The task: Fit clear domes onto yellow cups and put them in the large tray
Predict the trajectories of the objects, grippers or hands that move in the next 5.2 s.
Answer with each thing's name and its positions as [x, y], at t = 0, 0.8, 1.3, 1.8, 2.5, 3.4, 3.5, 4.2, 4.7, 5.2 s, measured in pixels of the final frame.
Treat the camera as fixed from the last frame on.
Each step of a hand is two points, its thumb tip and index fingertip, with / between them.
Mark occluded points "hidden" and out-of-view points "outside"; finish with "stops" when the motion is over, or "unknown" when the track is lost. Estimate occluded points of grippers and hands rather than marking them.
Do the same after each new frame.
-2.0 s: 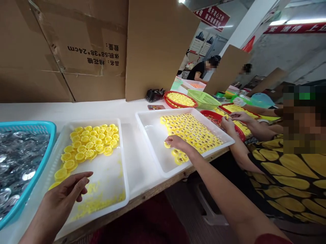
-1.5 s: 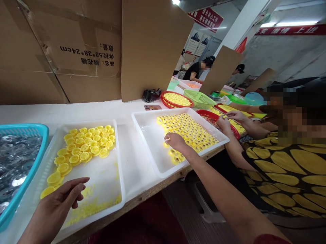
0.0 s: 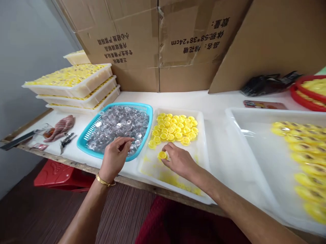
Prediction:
yellow plastic cup: [162, 155] [185, 154] [187, 154] [187, 157] [185, 156] [182, 157] [181, 155] [185, 157] stops
clear plastic dome: hidden hidden hidden hidden hidden hidden [137, 133] [167, 146] [174, 152] [172, 153]
left hand: [131, 143]/[135, 141] [169, 156]/[171, 153] [169, 175]/[172, 177] [178, 154]/[181, 157] [175, 146]/[176, 151] [139, 138]/[140, 135] [138, 136]/[138, 137] [168, 145]/[168, 151] [177, 151]/[173, 147] [174, 151]/[169, 148]
right hand: [164, 159]/[164, 154] [179, 157]/[180, 151] [181, 157]/[180, 146] [178, 158]/[178, 154] [176, 159]/[179, 153] [175, 157]/[178, 153] [175, 158]/[179, 154] stops

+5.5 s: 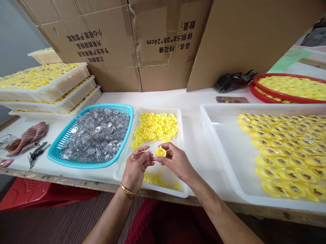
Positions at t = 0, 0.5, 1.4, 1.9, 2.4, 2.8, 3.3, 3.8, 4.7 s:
yellow plastic cup: [161, 153] [161, 151] [159, 151] [159, 150] [160, 153] [161, 157] [220, 138] [247, 148] hidden
clear plastic dome: [151, 154] [152, 155] [158, 151] [159, 149] [160, 153] [161, 157] [220, 137] [248, 147] hidden
left hand: [151, 151]/[148, 147] [149, 151]/[149, 148] [157, 151]/[153, 149] [159, 153]/[155, 150] [162, 154]/[160, 152] [161, 155]/[160, 156] [169, 157]/[164, 147] [158, 160]/[155, 156] [135, 146]/[138, 147]
right hand: [155, 156]/[159, 148] [160, 150]/[159, 144] [156, 155]/[157, 148] [159, 153]/[158, 147] [161, 154]/[160, 152] [161, 154]/[160, 153] [224, 140]/[219, 135] [244, 142]/[245, 139] [155, 154]/[153, 151]

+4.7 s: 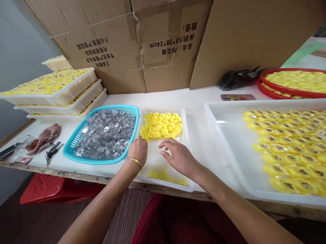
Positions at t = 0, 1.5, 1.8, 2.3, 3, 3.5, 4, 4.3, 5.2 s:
clear plastic dome: hidden hidden hidden hidden hidden hidden hidden [133, 136] [157, 146]
left hand: [142, 144]/[144, 145] [157, 162]/[157, 158] [161, 174]/[163, 175] [158, 145]/[160, 148] [156, 150]/[157, 152] [135, 140]/[139, 141] [122, 138]/[124, 138] [132, 137]/[134, 134] [156, 145]/[156, 145]
right hand: [161, 151]/[159, 148] [165, 138]/[164, 138] [166, 138]/[163, 139] [163, 140]/[160, 142] [166, 138]/[162, 140] [161, 141]/[160, 141] [161, 139]/[162, 144] [162, 140]/[162, 144] [164, 138]/[166, 142]

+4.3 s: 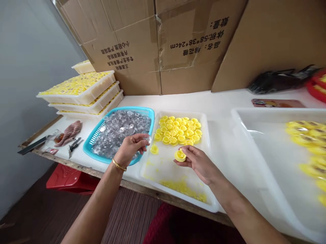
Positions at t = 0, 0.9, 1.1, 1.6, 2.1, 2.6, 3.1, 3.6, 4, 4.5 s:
yellow plastic cup: [180, 156] [183, 154] [183, 153] [183, 152] [182, 151] [181, 151] [182, 150] [184, 153] [200, 161] [300, 153]
clear plastic dome: [149, 140] [175, 153] [177, 156] [181, 152] [181, 150] [181, 150] [182, 148] [184, 153] [200, 160] [298, 153]
left hand: [148, 141]/[149, 137] [174, 152]/[173, 151] [175, 152]/[173, 153] [182, 151]/[176, 151] [183, 151]/[177, 152] [182, 150]/[177, 151] [184, 151]/[179, 148] [187, 155]/[180, 152] [199, 161]/[188, 155] [187, 165]/[182, 161]
right hand: [180, 147]/[180, 151] [183, 146]/[184, 150] [184, 145]/[185, 149] [184, 146]/[185, 149] [182, 147]/[184, 148] [179, 151]/[182, 147] [182, 151]/[185, 149] [186, 149]/[186, 150] [209, 151]/[204, 152] [296, 141]/[298, 143]

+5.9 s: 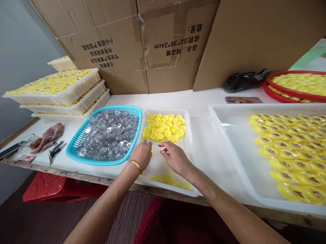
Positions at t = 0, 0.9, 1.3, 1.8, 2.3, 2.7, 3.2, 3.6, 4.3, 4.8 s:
yellow plastic cup: [151, 152] [164, 152] [167, 147] [168, 148] [167, 149] [166, 154] stops
left hand: [148, 150]/[150, 148] [165, 155]/[163, 155] [160, 155]/[160, 157] [166, 172]/[170, 167] [160, 161]/[164, 164] [167, 147]/[170, 150] [152, 156]/[154, 157] [130, 137]/[131, 134] [124, 135]/[125, 133] [130, 140]/[130, 139]
right hand: [162, 150]/[157, 147] [166, 146]/[164, 145] [169, 143]/[168, 143] [168, 144]/[169, 143] [170, 146]/[167, 144] [166, 150]/[164, 148] [169, 146]/[166, 143] [167, 146]/[165, 145] stops

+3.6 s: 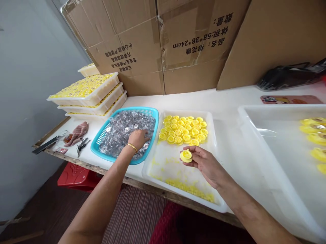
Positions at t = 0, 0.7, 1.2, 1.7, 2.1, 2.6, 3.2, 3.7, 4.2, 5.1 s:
yellow plastic cup: [186, 156] [186, 157] [186, 157] [186, 157] [186, 156] [187, 153] [188, 153] [188, 153] [189, 152] [246, 141]
clear plastic dome: hidden hidden hidden [142, 136] [147, 135] [174, 150] [182, 155] [185, 152] [188, 151] [246, 141]
left hand: [146, 138]/[148, 136] [141, 135]/[142, 134] [147, 141]/[147, 140] [143, 131]/[144, 133] [146, 135]/[149, 131] [173, 148]/[174, 148] [184, 150]/[180, 151] [189, 150]/[182, 150] [189, 150]/[183, 150] [186, 159]/[180, 154]
right hand: [187, 151]/[184, 149] [186, 151]/[184, 149] [186, 151]/[184, 150] [186, 151]/[184, 150] [186, 151]/[184, 150] [189, 151]/[186, 148] [191, 151]/[189, 148] [190, 152]/[186, 148] [187, 153]/[187, 149] [252, 138]/[247, 135]

